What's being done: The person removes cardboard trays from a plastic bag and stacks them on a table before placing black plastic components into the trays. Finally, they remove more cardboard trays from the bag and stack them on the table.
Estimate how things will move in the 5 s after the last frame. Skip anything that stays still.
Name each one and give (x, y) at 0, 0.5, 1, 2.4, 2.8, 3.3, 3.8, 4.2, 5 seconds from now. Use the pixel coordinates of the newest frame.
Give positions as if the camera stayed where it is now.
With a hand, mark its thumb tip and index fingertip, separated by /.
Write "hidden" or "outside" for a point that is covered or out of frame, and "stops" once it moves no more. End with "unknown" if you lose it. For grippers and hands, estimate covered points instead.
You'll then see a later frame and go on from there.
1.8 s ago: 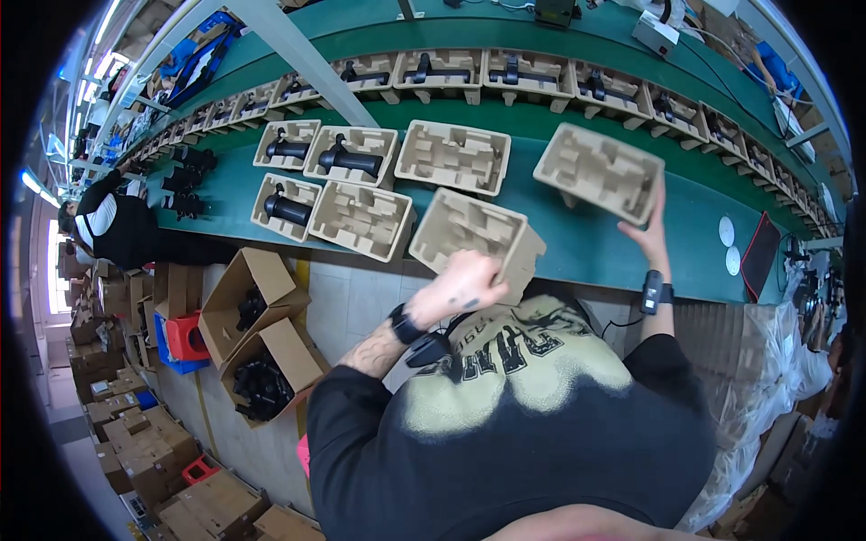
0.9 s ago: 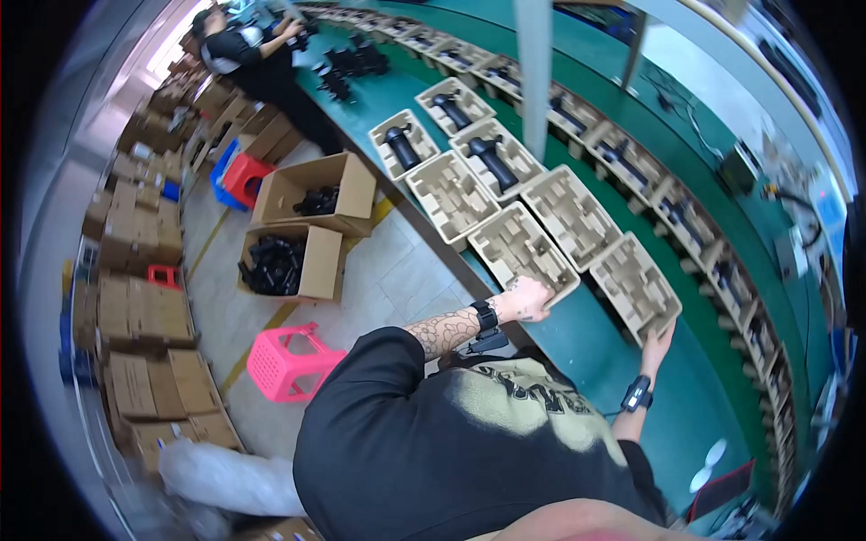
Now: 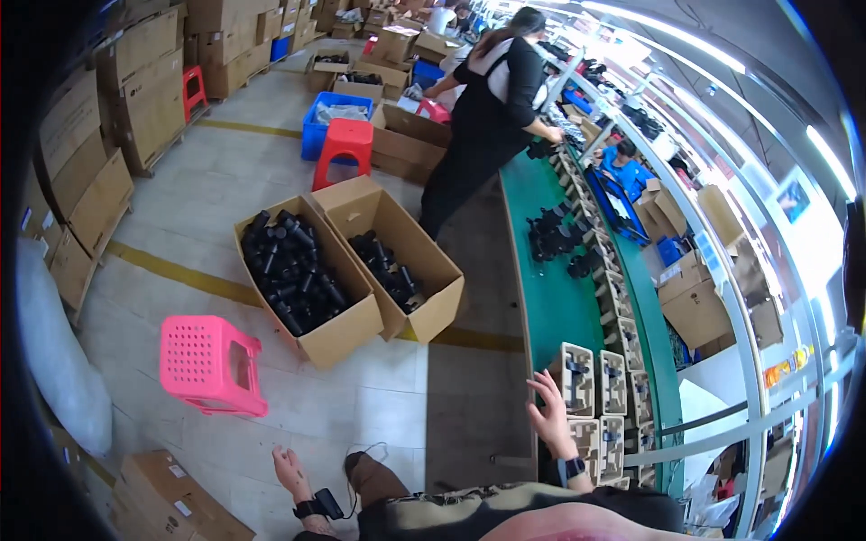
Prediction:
black microphone with mount: hidden (591, 245) (594, 237) (582, 246) (627, 289) (614, 465) (597, 458) (588, 451) (586, 463)
black microphone with mount: hidden hidden (573, 222) (575, 216) (646, 255) (666, 414) (637, 385) (636, 381) (656, 376)
black microphone with mount: hidden hidden (568, 190) (549, 194) (517, 179) (550, 247) (589, 271) (602, 294) (634, 345)
black microphone with mount: hidden hidden (570, 211) hidden (486, 215) (503, 279) (545, 329) (562, 344) (580, 362)
left hand: (296, 450)/(286, 443) (371, 364)/(367, 358) (557, 220)/(561, 204) (543, 200)/(540, 188) (497, 170)/(492, 177) (524, 228)/(522, 250) (565, 260)/(560, 286) (580, 279)/(574, 305) (611, 322)/(606, 344)
right hand: (536, 401)/(535, 380) (558, 297)/(564, 287) (590, 247)/(600, 240) (580, 228)/(581, 216) (647, 288)/(655, 288) (651, 460)/(634, 451) (619, 414)/(599, 417) (611, 407)/(593, 412) (611, 487)/(593, 484)

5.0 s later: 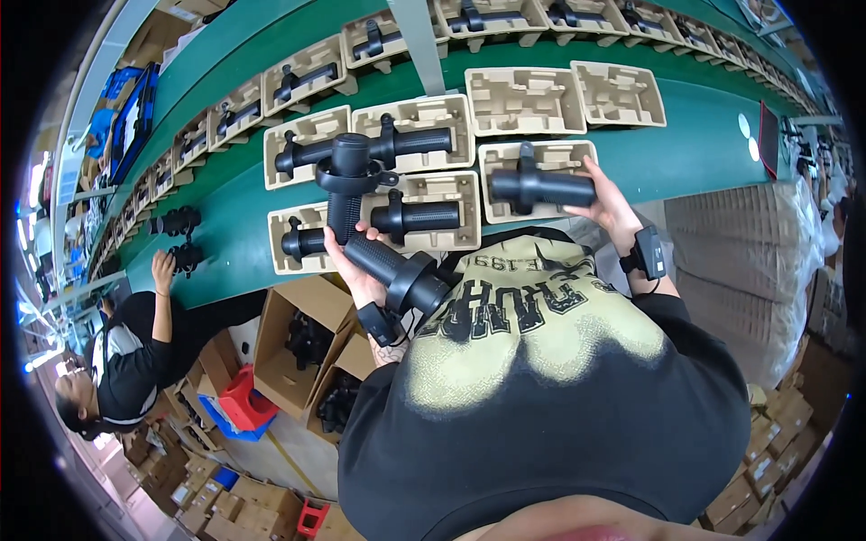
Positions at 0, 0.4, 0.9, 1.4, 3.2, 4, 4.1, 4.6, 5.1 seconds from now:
molded cardboard tray: (300, 238) (300, 238) (300, 238) (300, 238) (300, 238) (300, 238) (300, 238) (300, 238) (313, 252)
molded cardboard tray: (422, 212) (422, 212) (422, 212) (422, 212) (422, 212) (422, 212) (422, 212) (422, 212) (423, 234)
black microphone with mount: (539, 187) (514, 173) (531, 189) stops
black microphone with mount: (348, 183) (344, 166) (482, 100) (512, 58) (518, 107) stops
black microphone with mount: (402, 276) (390, 268) (420, 265) (391, 300) (464, 166) (601, 95) (615, 94) (610, 108) (603, 137)
left hand: (326, 227)/(360, 220) (324, 208)/(357, 211) (394, 183)/(432, 173) (343, 246)/(362, 223) (455, 188)/(447, 173) (635, 421)/(641, 420) (644, 446)/(648, 434) (376, 161)/(381, 140) (378, 208)/(336, 181)
right hand: (585, 155)/(572, 168) (535, 164)/(544, 136) (479, 134)/(482, 111) (533, 88)/(530, 58) (483, 209)/(461, 142) (611, 101)/(610, 81) (593, 107)/(594, 90) (583, 118)/(596, 102) (577, 169)/(580, 121)

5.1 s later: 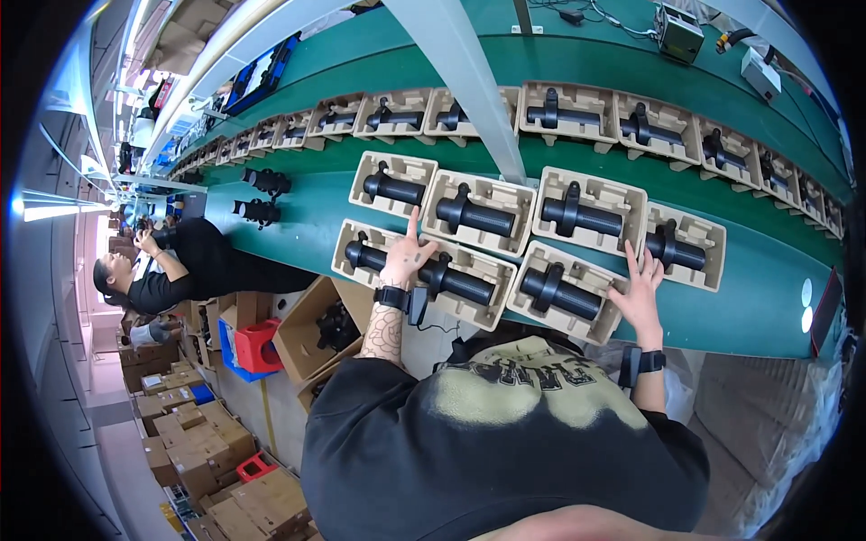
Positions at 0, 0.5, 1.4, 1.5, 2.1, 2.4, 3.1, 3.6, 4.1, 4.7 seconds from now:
molded cardboard tray: (566, 292) (553, 285) (441, 299) (438, 296) (449, 259) (495, 293) stops
molded cardboard tray: (682, 246) (681, 245) (575, 272) (573, 269) (582, 226) (612, 240) (588, 246) stops
molded cardboard tray: (394, 184) (383, 188) (304, 208) (303, 206) (315, 182) (361, 237) stops
molded cardboard tray: (368, 254) (366, 252) (310, 252) (307, 249) (302, 226) (351, 286) stops
molded cardboard tray: (479, 212) (472, 213) (385, 219) (383, 216) (385, 180) (422, 226) stops
molded cardboard tray: (464, 283) (471, 280) (398, 280) (394, 277) (381, 239) (413, 286) stops
molded cardboard tray: (589, 211) (587, 212) (478, 236) (475, 233) (467, 193) (507, 229) stops
clear plastic bag: hidden hidden hidden hidden (630, 408) (630, 408) (661, 409) (627, 384) (650, 393) (658, 360)
stack of cardboard trays: hidden hidden hidden hidden hidden hidden (659, 438) (659, 438) (632, 410) (655, 429)
left hand: (436, 245)/(412, 208) (434, 238)/(436, 211) (377, 250)/(378, 234) (375, 247)/(375, 231) (366, 205)/(367, 186) (364, 190)/(351, 168) (647, 414)/(654, 415) (623, 367)/(619, 369) (655, 391)/(652, 397) (676, 404)/(674, 409)
right hand: (613, 286)/(634, 243) (617, 271)/(629, 250) (537, 300)/(545, 284) (535, 295)/(542, 279) (519, 242)/(530, 222) (567, 258)/(581, 238) (616, 385)/(614, 385) (622, 398)/(618, 405) (589, 391)/(599, 393) (602, 420)/(615, 423)

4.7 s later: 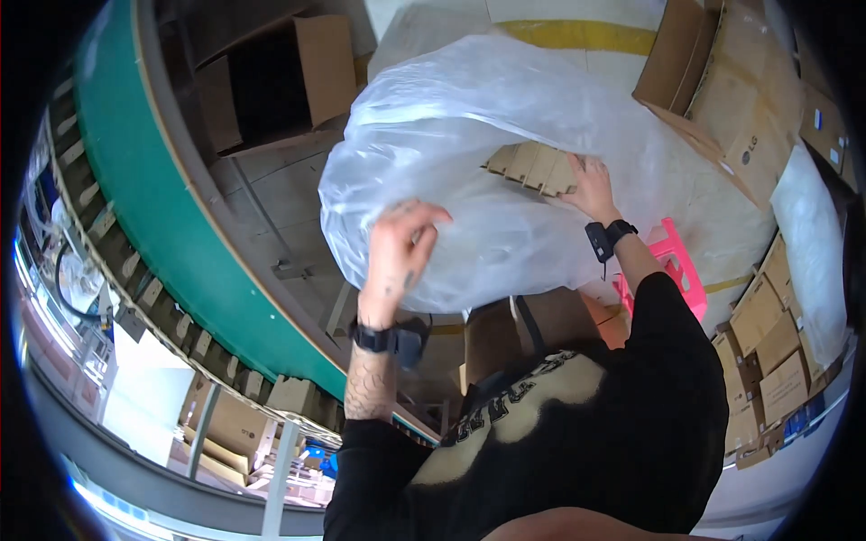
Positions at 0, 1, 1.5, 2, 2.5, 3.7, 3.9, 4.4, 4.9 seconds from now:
stack of cardboard trays: (534, 169) (462, 401) (353, 483) (234, 433) (208, 420) (224, 456) stops
molded cardboard tray: hidden hidden hidden hidden hidden (186, 490) (253, 531) (369, 424) (367, 435)
left hand: (433, 235)/(448, 226) (414, 356)/(421, 307) (363, 438)/(348, 391) (305, 463)/(273, 458) (280, 427)/(255, 438) (216, 493)/(221, 489) (278, 518)/(273, 515) (396, 426)/(389, 428) (204, 448)/(211, 438)
right hand: (566, 196)/(573, 158) (568, 437)/(633, 391) (529, 522)/outside (255, 308)/(240, 273) (111, 337)/(127, 324) (129, 471)/(104, 451) (204, 540)/(167, 521) (364, 401)/(337, 393) (112, 381)/(107, 357)

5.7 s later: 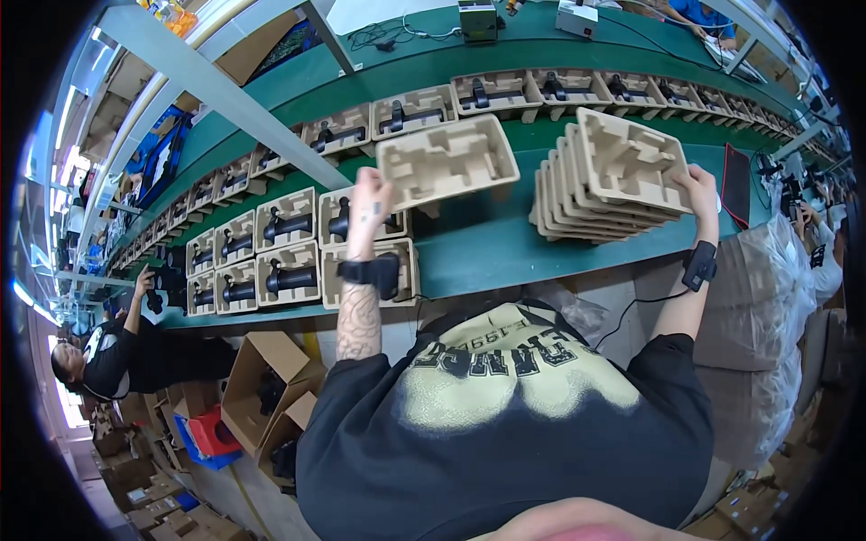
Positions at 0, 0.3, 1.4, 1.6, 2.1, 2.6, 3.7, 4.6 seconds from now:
molded cardboard tray: (447, 161) (476, 179) (474, 189) stops
molded cardboard tray: (635, 161) (643, 162) (459, 250) (492, 256) (508, 269) (479, 249) stops
black microphone with mount: hidden hidden hidden hidden hidden (177, 322) (180, 279) (156, 270)
black microphone with mount: hidden hidden hidden hidden hidden (175, 358) (162, 317) hidden
left hand: (386, 182)/(378, 176) (478, 169)/(461, 167) (419, 261)/(412, 251) (471, 276)/(455, 248) (476, 274)/(457, 249) (294, 448)/(284, 446) (184, 314)/(173, 301) (187, 315)/(181, 305)
right hand: (675, 175)/(673, 170) (691, 173)/(688, 168) (515, 250)/(518, 226) (539, 256)/(548, 223) (528, 228)/(507, 200) (339, 297)/(321, 280) (199, 271)/(190, 262) (176, 261)/(173, 250)

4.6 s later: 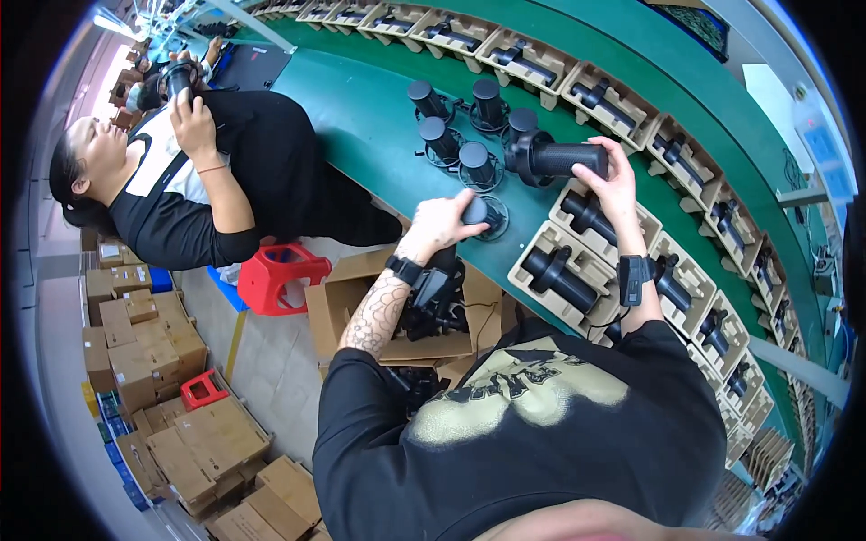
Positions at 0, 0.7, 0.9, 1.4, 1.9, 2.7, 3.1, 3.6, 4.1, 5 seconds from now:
black microphone with mount: (555, 158) (630, 383) (690, 393) (714, 399) (735, 442) stops
black microphone with mount: (482, 216) (415, 352) (449, 357) (545, 379) (718, 404) (731, 422) (728, 415) (730, 415) (734, 433) (734, 433)
black microphone with mount: hidden (446, 429) (469, 438) (564, 477) (677, 473) (686, 447) (696, 455) (702, 460) (762, 423) (760, 393)
left hand: (483, 234)/(471, 201) (414, 380)/(440, 386) (427, 392)/(453, 397) (525, 414)/(550, 420) (695, 403)/(702, 419) (693, 398)/(702, 410) (708, 400)/(710, 418) (706, 413)/(708, 429) (739, 448)/(745, 441) unknown
right hand: (580, 172)/(588, 149) (671, 390)/(666, 374) (715, 408)/(710, 396) (738, 406)/(726, 402) (710, 436)/(718, 410) (733, 433)/(743, 425) (734, 416)/(741, 410) (741, 410)/(745, 410) (748, 422)/(766, 411) (749, 397)/(766, 383)

